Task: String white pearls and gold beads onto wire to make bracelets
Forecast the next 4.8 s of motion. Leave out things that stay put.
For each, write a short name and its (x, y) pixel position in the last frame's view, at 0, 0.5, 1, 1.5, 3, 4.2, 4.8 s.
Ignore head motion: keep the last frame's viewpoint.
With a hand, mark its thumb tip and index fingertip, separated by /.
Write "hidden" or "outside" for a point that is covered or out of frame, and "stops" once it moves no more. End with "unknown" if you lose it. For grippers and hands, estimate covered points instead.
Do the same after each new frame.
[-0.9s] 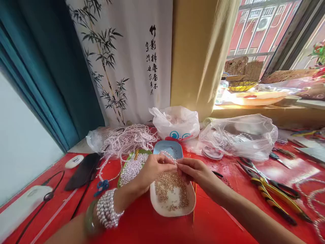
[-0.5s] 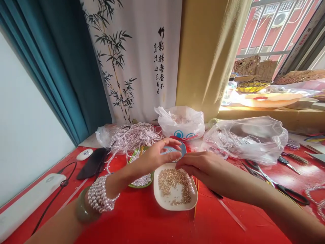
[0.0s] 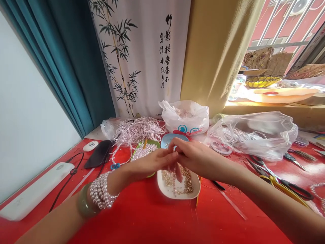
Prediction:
pearl and gold bead bracelet strand: (173, 169) (154, 191) (151, 189) (152, 189) (159, 180) stops
left hand: (179, 153)/(181, 171) (187, 169)/(183, 184) (176, 165)/(178, 175) (177, 168)/(178, 178) (173, 155)/(176, 162) (175, 163)/(181, 169) (175, 163)/(180, 170)
right hand: (178, 153)/(172, 155) (201, 166)/(198, 162) (201, 220)/(199, 229) (211, 223)/(209, 222) (180, 159)/(177, 164) (180, 167)/(184, 173) (181, 167)/(184, 173)

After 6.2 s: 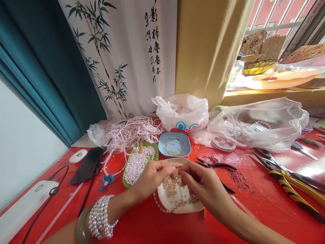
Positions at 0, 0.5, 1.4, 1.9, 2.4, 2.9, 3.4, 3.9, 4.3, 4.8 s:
pearl and gold bead bracelet strand: (167, 209) (167, 211) (168, 211) (168, 211) (166, 211) (159, 211) (221, 240) (225, 212) (221, 193) (217, 190)
left hand: (175, 167)/(179, 179) (173, 170)/(182, 170) (174, 171)/(183, 166) (174, 170)/(179, 184) (174, 164)/(182, 167) (176, 167)/(183, 165) (205, 173)/(212, 165) (196, 160)/(191, 161) (181, 164)/(181, 165) (183, 173)/(187, 176)
right hand: (182, 171)/(184, 183) (182, 177)/(183, 188) (183, 177)/(184, 186) (184, 175)/(182, 183) (180, 169)/(175, 175) (186, 168)/(176, 178) (202, 173)/(191, 193) (198, 163)/(196, 167) (198, 159)/(197, 167) (198, 160)/(197, 167)

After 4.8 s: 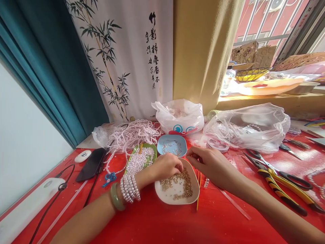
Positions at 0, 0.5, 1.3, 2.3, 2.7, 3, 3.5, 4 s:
pearl and gold bead bracelet strand: (207, 183) (204, 185) (206, 188) (201, 189) (200, 193) (193, 198) (182, 201) (181, 195)
left hand: (179, 171)/(183, 174) (179, 158)/(178, 155) (183, 162)/(180, 158) (185, 161)/(186, 161) (187, 164)/(188, 165) (190, 174)/(192, 174) (186, 180)/(191, 180) (185, 180)/(186, 180)
right hand: (191, 157)/(190, 164) (188, 159)/(187, 165) (189, 162)/(189, 167) (184, 157)/(180, 158) (182, 159)/(183, 165) (193, 144)/(193, 157) (189, 146)/(189, 158) (200, 136)/(202, 148)

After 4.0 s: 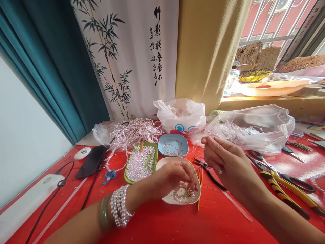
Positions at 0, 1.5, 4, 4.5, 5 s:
pearl and gold bead bracelet strand: (184, 196) (176, 176) (171, 182) stops
left hand: (188, 180)/(189, 180) (190, 160)/(187, 161) (206, 211)/(218, 220) (177, 137)/(180, 141) (170, 139)/(170, 143)
right hand: (205, 136)/(207, 149) (187, 154)/(186, 160) (152, 136)/(152, 136) (170, 151)/(169, 147) (168, 152)/(167, 148)

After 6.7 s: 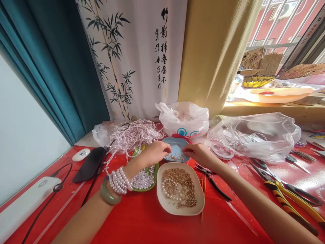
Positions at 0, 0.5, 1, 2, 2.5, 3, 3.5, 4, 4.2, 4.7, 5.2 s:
pearl and gold bead bracelet strand: (174, 190) (174, 190) (174, 190) (174, 190) (174, 190) (174, 190) (178, 200) (182, 175) (179, 175) (172, 169) (171, 175)
left hand: (167, 154)/(172, 155) (153, 160)/(157, 160) (154, 159)/(156, 160) (178, 150)/(176, 147) (179, 150)/(177, 149) (178, 149)/(180, 149) (187, 199)/(186, 196) (184, 171)/(186, 171) (183, 165)/(184, 165) (179, 161)/(185, 163) (187, 169)/(187, 164)
right hand: (187, 152)/(183, 155) (183, 152)/(180, 152) (182, 153)/(179, 154) (186, 153)/(184, 154) (182, 153)/(182, 155) (184, 151)/(175, 147) (198, 154)/(190, 154) (193, 171)/(185, 171) (189, 176)/(181, 173) (188, 174)/(192, 182) (192, 177)/(192, 181)

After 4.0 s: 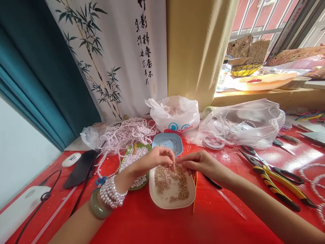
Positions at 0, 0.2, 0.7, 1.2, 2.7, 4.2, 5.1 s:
pearl and gold bead bracelet strand: (172, 169) (168, 169) (161, 165) (160, 170) (163, 167) (171, 170) (164, 168)
left hand: (173, 165)/(175, 165) (172, 159)/(173, 159) (168, 156)/(174, 157) (176, 162)/(177, 158) (175, 158)/(178, 160) (183, 159)/(185, 155) (178, 155)/(181, 153)
right hand: (182, 164)/(175, 165) (178, 170)/(171, 168) (177, 167)/(182, 175) (181, 170)/(181, 174) (179, 164)/(188, 165) (184, 154)/(186, 149) (197, 152)/(196, 152)

